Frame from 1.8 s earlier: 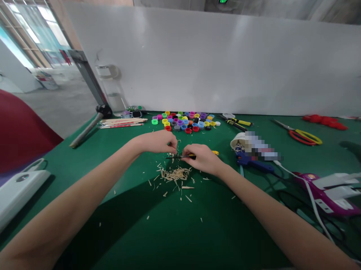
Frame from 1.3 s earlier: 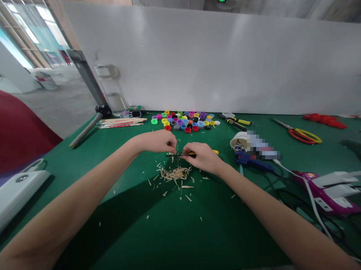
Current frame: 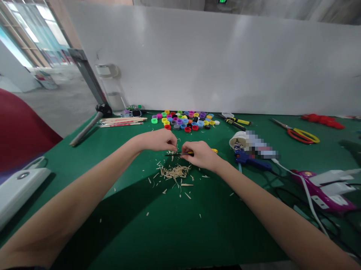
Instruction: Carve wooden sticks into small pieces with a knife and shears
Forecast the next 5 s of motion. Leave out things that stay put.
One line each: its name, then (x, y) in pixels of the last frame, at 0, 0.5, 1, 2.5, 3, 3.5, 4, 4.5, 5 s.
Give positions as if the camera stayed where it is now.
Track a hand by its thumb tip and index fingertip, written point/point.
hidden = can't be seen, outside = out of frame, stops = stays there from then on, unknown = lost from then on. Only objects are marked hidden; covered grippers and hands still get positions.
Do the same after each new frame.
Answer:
right hand: (183, 156)/(183, 154) (182, 158)/(181, 155) (184, 157)/(183, 156) (183, 156)/(184, 155) (183, 156)/(183, 154) (182, 158)/(182, 156) (187, 163)/(187, 163) (186, 156)/(185, 156) (184, 157)/(184, 156)

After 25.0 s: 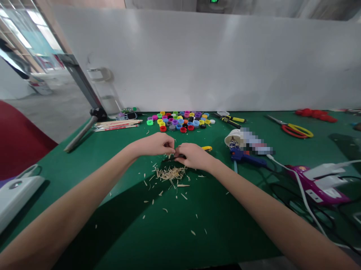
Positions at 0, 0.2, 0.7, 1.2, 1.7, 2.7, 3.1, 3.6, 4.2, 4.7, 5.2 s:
small wooden stick: (170, 155) (168, 155) (168, 155) (169, 156) (169, 155) (169, 155) (168, 146) (168, 154) (169, 155) (167, 153) (167, 152)
left hand: (173, 151)/(169, 154) (172, 150)/(166, 152) (172, 151)/(167, 153) (174, 152)/(169, 154) (174, 151)/(168, 151) (174, 151)/(167, 152) (175, 139)/(166, 142) (172, 150)/(167, 152) (173, 150)/(169, 152) (173, 148)/(165, 148) (173, 148)/(163, 148)

